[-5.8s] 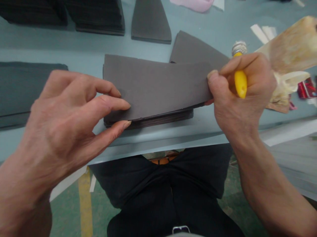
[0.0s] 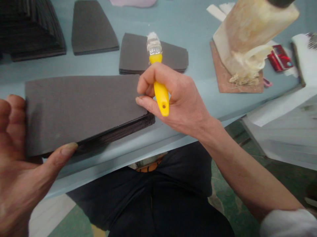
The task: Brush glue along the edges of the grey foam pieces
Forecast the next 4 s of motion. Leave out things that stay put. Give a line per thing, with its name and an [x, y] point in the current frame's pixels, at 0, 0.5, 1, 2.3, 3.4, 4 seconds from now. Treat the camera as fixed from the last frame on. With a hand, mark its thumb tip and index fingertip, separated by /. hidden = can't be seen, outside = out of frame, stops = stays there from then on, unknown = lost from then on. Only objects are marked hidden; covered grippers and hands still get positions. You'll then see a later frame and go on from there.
yellow-handled glue brush: [158, 74] [159, 76] [159, 77] [172, 83] [174, 93] [171, 88]
right hand: [140, 103]/[145, 96] [142, 105]/[146, 98] [140, 103]/[143, 94] [155, 103]/[155, 99] [149, 101]/[160, 91] [148, 100]/[156, 83]

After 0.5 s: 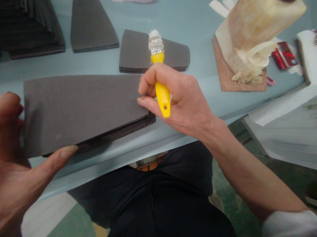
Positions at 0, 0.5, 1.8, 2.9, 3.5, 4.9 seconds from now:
yellow-handled glue brush: [159, 74] [160, 75] [173, 81] [175, 92] [172, 87] [170, 87]
stack of long grey foam pieces: [88, 113] [90, 107] [92, 112] [90, 113] [89, 115] [86, 117]
right hand: [142, 104]/[147, 97] [140, 102]/[144, 92] [156, 102]/[156, 97] [149, 100]/[161, 90] [149, 99]/[157, 81] [147, 98]/[156, 85]

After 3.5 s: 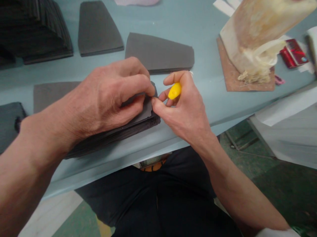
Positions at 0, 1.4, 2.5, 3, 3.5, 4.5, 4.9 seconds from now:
yellow-handled glue brush: [177, 88] [176, 88] [174, 86] [173, 85] stops
left hand: [144, 98]/[152, 99] [145, 101]/[143, 101] [143, 101]/[142, 101] [142, 99]/[144, 101] [143, 101]/[144, 102] [141, 100]/[146, 96] [144, 102]/[147, 99]

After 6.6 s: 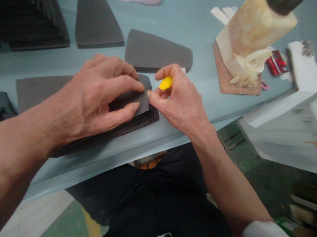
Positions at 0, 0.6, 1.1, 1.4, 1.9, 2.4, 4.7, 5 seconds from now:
yellow-handled glue brush: [169, 81] [170, 81] [172, 79] [172, 75] [170, 76] [167, 79] [165, 83] [184, 105]
stack of long grey foam pieces: [90, 113] [92, 112] [97, 111] [108, 109] [119, 108] [116, 107] [91, 119] [87, 120]
left hand: [137, 109]/[144, 93] [132, 110]/[145, 94] [131, 109]/[148, 96] [121, 104]/[141, 95] [69, 117]/[88, 99] [9, 130]/[15, 107] unknown
right hand: [152, 95]/[156, 81] [152, 95]/[157, 81] [141, 100]/[151, 80] [139, 104]/[153, 80] [138, 103]/[152, 83] [140, 104]/[153, 85] [130, 96]/[155, 81] [134, 129]/[154, 119]

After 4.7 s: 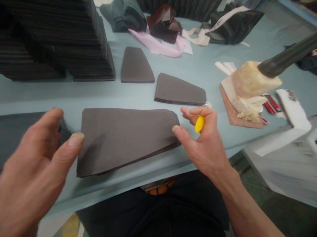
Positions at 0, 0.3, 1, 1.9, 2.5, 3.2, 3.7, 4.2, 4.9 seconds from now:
yellow-handled glue brush: [202, 119] [223, 140] [212, 152] [162, 147] [166, 148] [218, 132] [139, 108] [132, 111] [133, 110]
stack of long grey foam pieces: [128, 138] [128, 140] [131, 138] [138, 142] [137, 143] [132, 147] [128, 148] [122, 149] [124, 148]
right hand: [173, 126]/[189, 115] [175, 153]/[197, 147] [180, 176]/[181, 177] [152, 164]/[151, 162] [151, 168]/[149, 165] [169, 159]/[180, 153] [122, 122]/[134, 117] [121, 120]/[130, 119] [123, 122]/[131, 118]

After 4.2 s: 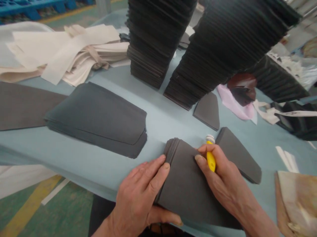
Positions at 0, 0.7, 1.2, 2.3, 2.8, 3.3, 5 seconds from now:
yellow-handled glue brush: [211, 153] [210, 153] [229, 154] [262, 198] [257, 194] [276, 209] [245, 224]
stack of long grey foam pieces: [194, 186] [191, 184] [194, 180] [214, 190] [216, 192] [223, 203] hidden
left hand: [183, 231]/[168, 163] outside/[161, 163] [159, 228]/[156, 160] [189, 179]/[174, 139] [198, 185]/[178, 143] unknown
right hand: [196, 154]/[199, 155] [195, 155]/[198, 153] [209, 155]/[212, 150] [258, 202]/[247, 185] [250, 201]/[242, 181] [267, 217]/[254, 192] [252, 233]/[244, 228]

